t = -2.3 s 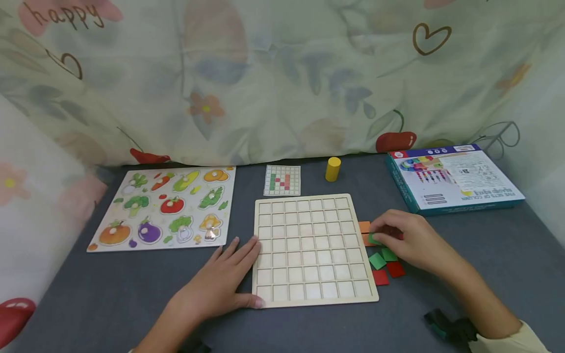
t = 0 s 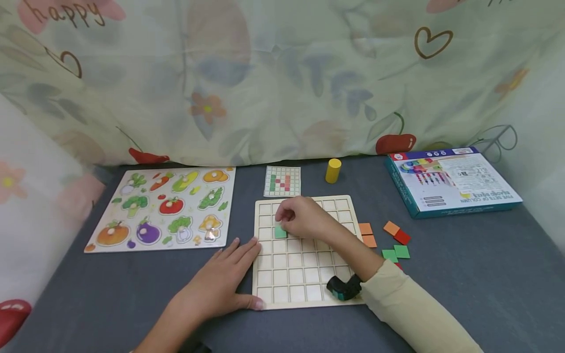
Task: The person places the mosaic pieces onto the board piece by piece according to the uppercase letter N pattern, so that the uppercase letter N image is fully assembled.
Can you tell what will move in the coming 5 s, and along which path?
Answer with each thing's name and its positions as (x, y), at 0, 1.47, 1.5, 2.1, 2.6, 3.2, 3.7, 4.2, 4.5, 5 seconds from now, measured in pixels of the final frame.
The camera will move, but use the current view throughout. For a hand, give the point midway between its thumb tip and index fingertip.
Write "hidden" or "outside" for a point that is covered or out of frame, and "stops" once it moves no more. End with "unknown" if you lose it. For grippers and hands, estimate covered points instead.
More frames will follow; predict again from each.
green square mosaic tile: (377, 263) (377, 263) (377, 263) (377, 263) (379, 262) (377, 259) (372, 254) (351, 245) (337, 243) (314, 242)
right hand: (281, 222) (335, 232) (338, 233) (372, 256) (374, 259) (375, 255) (371, 248) (350, 239) (337, 237) (315, 237)

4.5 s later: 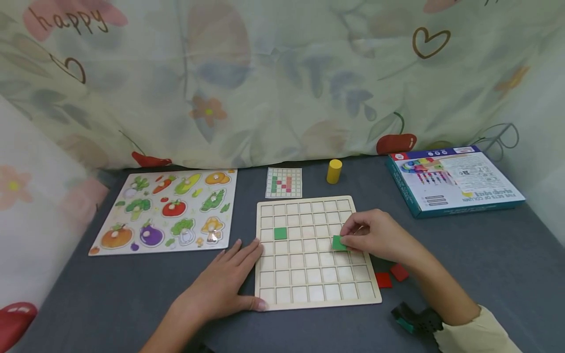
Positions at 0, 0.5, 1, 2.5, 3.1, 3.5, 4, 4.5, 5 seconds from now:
green square mosaic tile: (339, 243) (315, 242) (291, 243) (281, 247) stops
right hand: (339, 237) (317, 237) (293, 239) (289, 244) (316, 246) (340, 248) (381, 247) (388, 249) (399, 249)

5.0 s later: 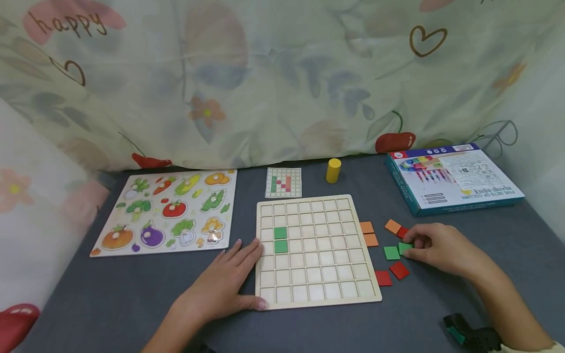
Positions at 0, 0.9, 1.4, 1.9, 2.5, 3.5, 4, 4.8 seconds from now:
green square mosaic tile: (404, 249) (399, 245) (377, 242) (357, 242) (329, 247) (285, 258) (281, 262) (281, 262)
right hand: (399, 247) (394, 242) (374, 237) (355, 237) (330, 240) (286, 250) (285, 254) (287, 261)

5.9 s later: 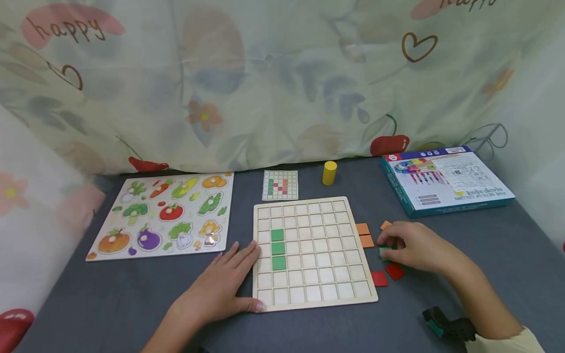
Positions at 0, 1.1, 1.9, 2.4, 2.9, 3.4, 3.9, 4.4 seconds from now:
green square mosaic tile: (384, 253) (380, 254) (362, 253) (336, 259) (312, 265) (287, 273) (278, 280) (279, 280)
right hand: (372, 248) (372, 248) (357, 245) (331, 251) (310, 258) (287, 265) (278, 271) (277, 271)

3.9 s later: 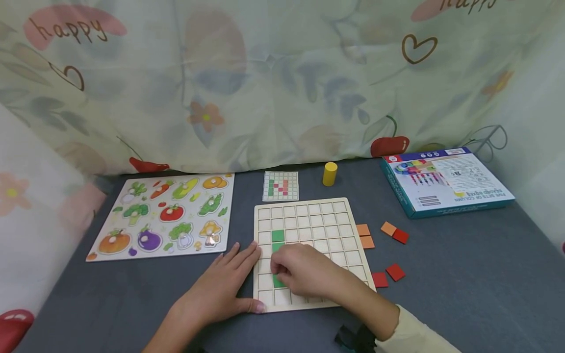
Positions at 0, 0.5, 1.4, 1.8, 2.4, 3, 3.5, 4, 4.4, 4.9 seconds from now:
red square mosaic tile: (380, 279) (380, 279) (380, 279) (380, 279) (380, 271) (373, 264) (370, 257) (351, 250) (330, 246) (300, 246)
right hand: (278, 272) (277, 272) (344, 261) (375, 275) (373, 271) (370, 260) (367, 252) (348, 245) (329, 241) (302, 240)

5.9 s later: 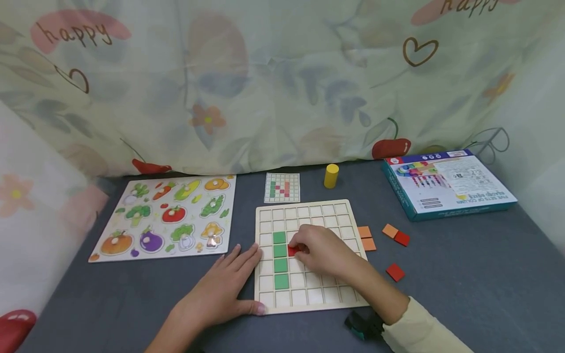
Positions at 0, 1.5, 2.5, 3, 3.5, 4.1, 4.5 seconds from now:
red square mosaic tile: (395, 273) (395, 273) (393, 266) (388, 262) (378, 254) (349, 252) (328, 255)
right hand: (292, 249) (377, 257) (386, 266) (381, 257) (372, 246) (346, 246) (327, 249)

